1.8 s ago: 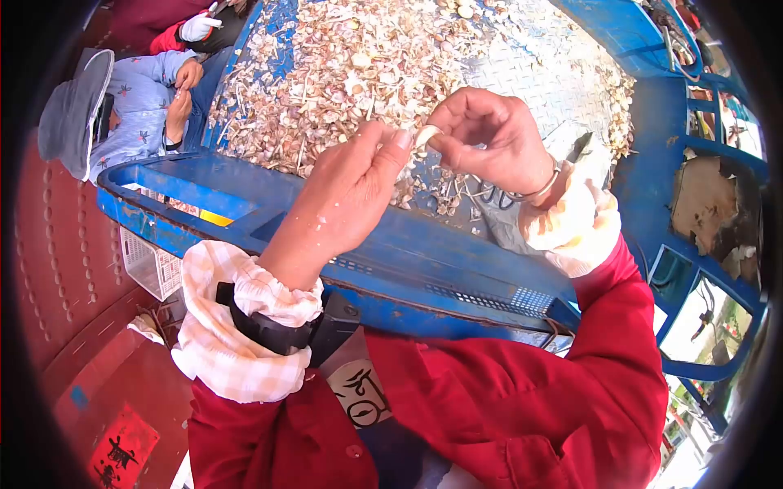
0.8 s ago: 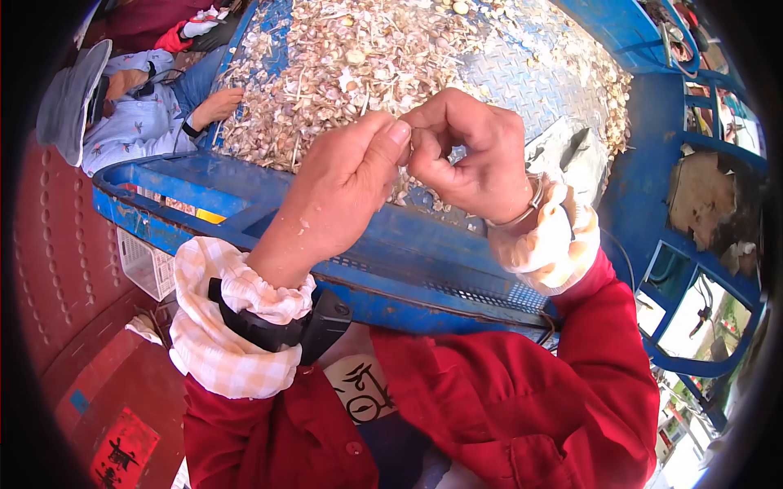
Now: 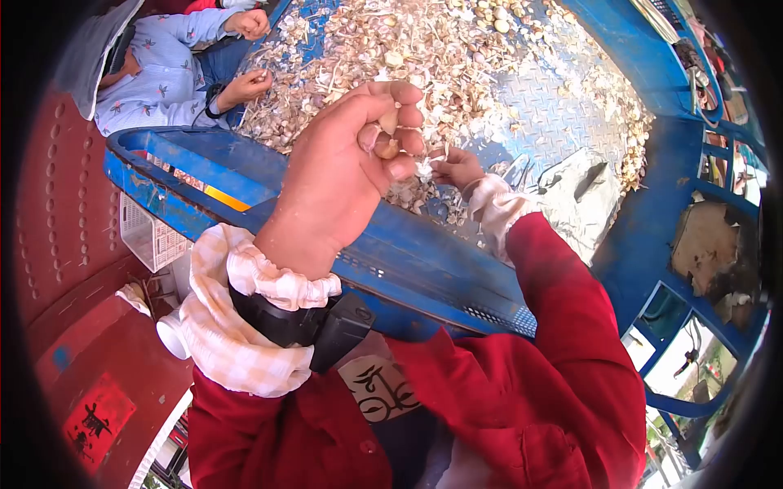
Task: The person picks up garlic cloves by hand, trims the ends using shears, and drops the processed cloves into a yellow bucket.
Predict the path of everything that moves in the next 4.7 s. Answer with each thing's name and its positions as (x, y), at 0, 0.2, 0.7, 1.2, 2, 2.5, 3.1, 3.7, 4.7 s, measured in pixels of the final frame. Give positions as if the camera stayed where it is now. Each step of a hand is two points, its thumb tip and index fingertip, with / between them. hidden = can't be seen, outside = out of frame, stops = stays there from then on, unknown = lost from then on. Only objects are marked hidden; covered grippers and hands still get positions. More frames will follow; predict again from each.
small white garlic bulb: hidden hidden hidden hidden hidden hidden (565, 161) (446, 118) (438, 131)
left hand: (383, 100)/(410, 96) (386, 102)/(409, 98) (408, 109)/(426, 115) (398, 109)/(423, 107) (397, 99)/(425, 102) (401, 106)/(418, 109) (408, 99)/(414, 111) (416, 113)/(452, 124) (425, 121)/(450, 119)
right hand: (432, 163)/(431, 157) (453, 163)/(449, 155) (592, 154)/(583, 150) (403, 193)/(403, 186) (513, 195)/(512, 194) (552, 178)/(576, 164) (558, 162)/(563, 152) (457, 152)/(463, 46) (499, 204)/(507, 206)

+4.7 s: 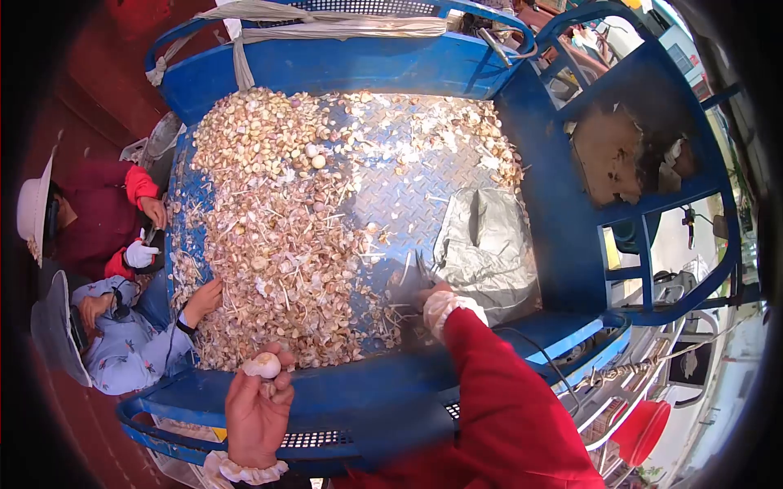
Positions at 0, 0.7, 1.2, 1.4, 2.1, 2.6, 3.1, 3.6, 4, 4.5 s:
blue-handled shears: (418, 276) (312, 354) (343, 392) (341, 391) (355, 370) (310, 423) (324, 421) (502, 211) (376, 313) (302, 418)
small white garlic bulb: (264, 364) (261, 371) (282, 384) (284, 374) (293, 377) (287, 385) (282, 394) (276, 402) outside (239, 465)
left hand: (251, 369)/(269, 348) (263, 387)/(268, 354) (287, 394)/(285, 361) (288, 386)/(284, 354) (298, 387)/(297, 359) (313, 393)/(321, 376) (336, 422)/(350, 413) (257, 395)/(276, 383) outside/(186, 487) (227, 472)/(231, 461)
right hand: (417, 302)/(428, 296) (337, 391)/(332, 332) (361, 411)/(369, 364) (352, 414)/(367, 363) (372, 373)/(376, 355) (346, 424)/(333, 406) (348, 439)/(352, 424) (499, 192)/(465, 209) (376, 316)/(366, 319) (319, 420)/(326, 410)

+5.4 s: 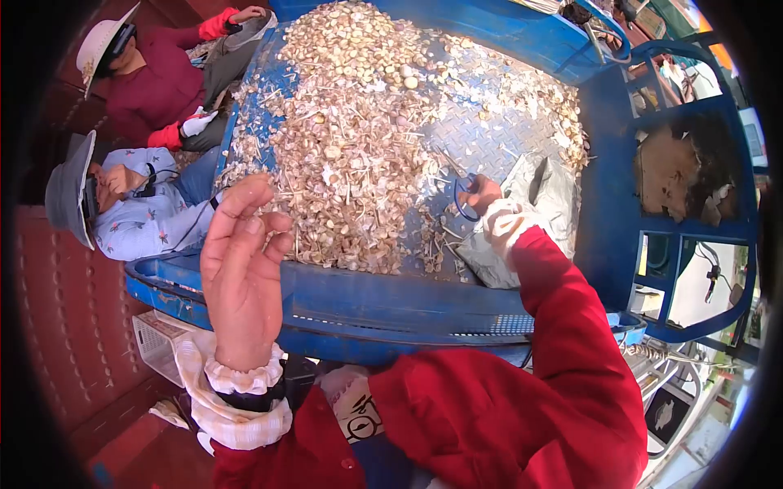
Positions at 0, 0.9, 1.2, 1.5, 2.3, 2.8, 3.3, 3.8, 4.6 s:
blue-handled shears: (462, 186) (436, 167) (401, 155) (364, 167) (407, 231) (408, 236) (452, 155) (403, 203) (406, 165)
plump purplish garlic clove: hidden hidden hidden hidden (335, 203) (335, 200) (306, 210) (307, 217) (318, 233)
left hand: (248, 222)/(255, 181) (318, 204)/(333, 196) (346, 219)/(341, 195) (350, 218)/(340, 199) (339, 207)/(339, 190) (340, 207)/(339, 203) (297, 205)/(315, 192) (305, 211)/(309, 188) (321, 205)/(332, 191)
right hand: (457, 194)/(470, 187) (431, 178)/(439, 171) (384, 184)/(394, 170) (339, 200)/(356, 189) (397, 260)/(429, 239) (396, 257)/(421, 260) (437, 178)/(455, 171) (401, 201)/(409, 199) (385, 198)/(388, 183)

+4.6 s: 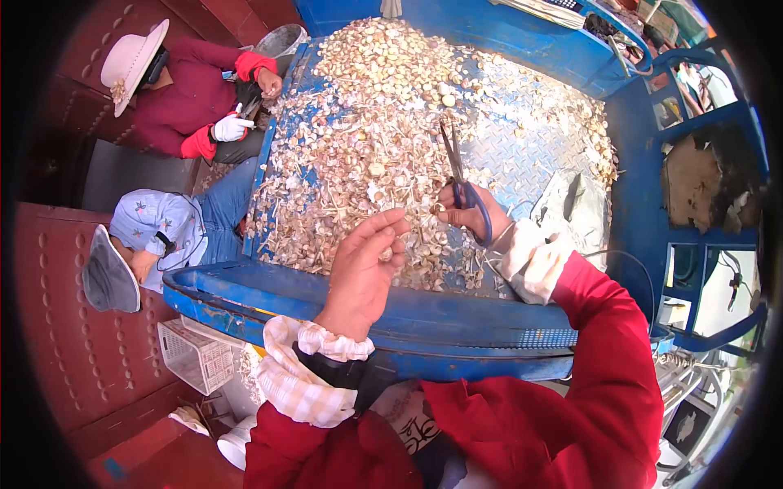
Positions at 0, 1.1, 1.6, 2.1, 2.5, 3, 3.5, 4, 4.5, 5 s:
blue-handled shears: (460, 186) (464, 251) (448, 216) (446, 217) (432, 219) (456, 159) (457, 195) (480, 243) (469, 194) (442, 230)
tan garlic clove: (438, 209) (397, 213) (376, 224) hidden hidden hidden hidden hidden hidden hidden
pale garlic clove: hidden hidden hidden hidden hidden (426, 197) (410, 216) (418, 229) (410, 220) (391, 226)
left hand: (390, 226)/(398, 213) (395, 222)/(405, 211) (365, 209)/(376, 204) (381, 223)/(386, 212) (380, 222)/(386, 214) (394, 216)/(399, 199) (404, 222)/(422, 214) (422, 238)/(424, 233) (411, 224)/(427, 225) (378, 211)/(393, 207)
right hand: (441, 218)/(443, 203) (453, 269)/(479, 269) (446, 219)/(452, 217) (445, 222)/(451, 218) (436, 230)/(440, 218) (434, 183)/(431, 187) (432, 232)/(453, 226) (480, 262)/(496, 244) (459, 211)/(477, 224) (439, 234)/(449, 234)

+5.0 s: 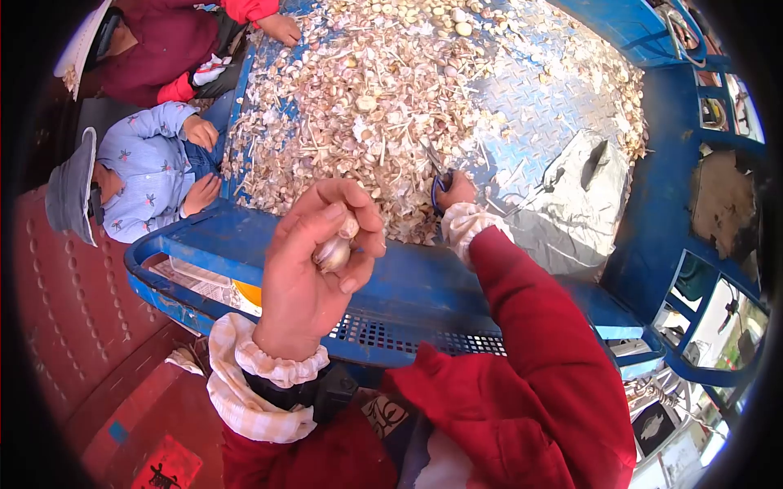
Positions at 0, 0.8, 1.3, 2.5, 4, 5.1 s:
blue-handled shears: (440, 178) (458, 174) (492, 150) (461, 203) (476, 150) (427, 159)
plump purplish garlic clove: (332, 254) (333, 257) (333, 258) hidden (314, 260) (306, 249)
pale garlic clove: hidden (393, 214) (348, 222) hidden hidden hidden
left hand: (330, 203)/(355, 196) (376, 224)/(399, 201) (337, 215)/(353, 205) (400, 243)/(417, 235) (304, 199)/(328, 186) (293, 194)/(310, 179)
right hand: (437, 182)/(448, 184) (408, 228)/(416, 201) (477, 163)/(487, 159) (453, 241)/(470, 222) (472, 155)/(480, 155) (424, 172)/(437, 161)

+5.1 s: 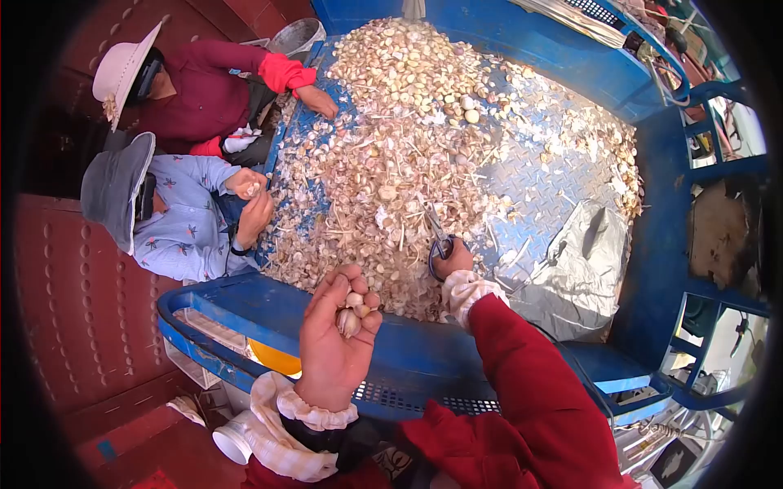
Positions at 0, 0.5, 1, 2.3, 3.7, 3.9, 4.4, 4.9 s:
blue-handled shears: (440, 243) (403, 322) (497, 293) (507, 346) (456, 182) (460, 177) (492, 203) (508, 244)
plump purplish garlic clove: (347, 323) hidden hidden hidden (386, 330) (386, 331) (382, 339) (192, 423)
left hand: (339, 279)/(352, 268) (392, 299)/(410, 299) (429, 325)/(447, 324) (442, 349)/(448, 347) (388, 288)/(401, 296) (389, 285)/(399, 295) (390, 297)/(398, 298) (170, 407)/(172, 401)
right hand: (438, 255)/(450, 245) (427, 331)/(421, 303) (481, 339)/(495, 307) (498, 367)/(509, 376) (451, 184)/(464, 195) (455, 183)/(464, 192) (483, 206)/(487, 208) (499, 244)/(496, 245)

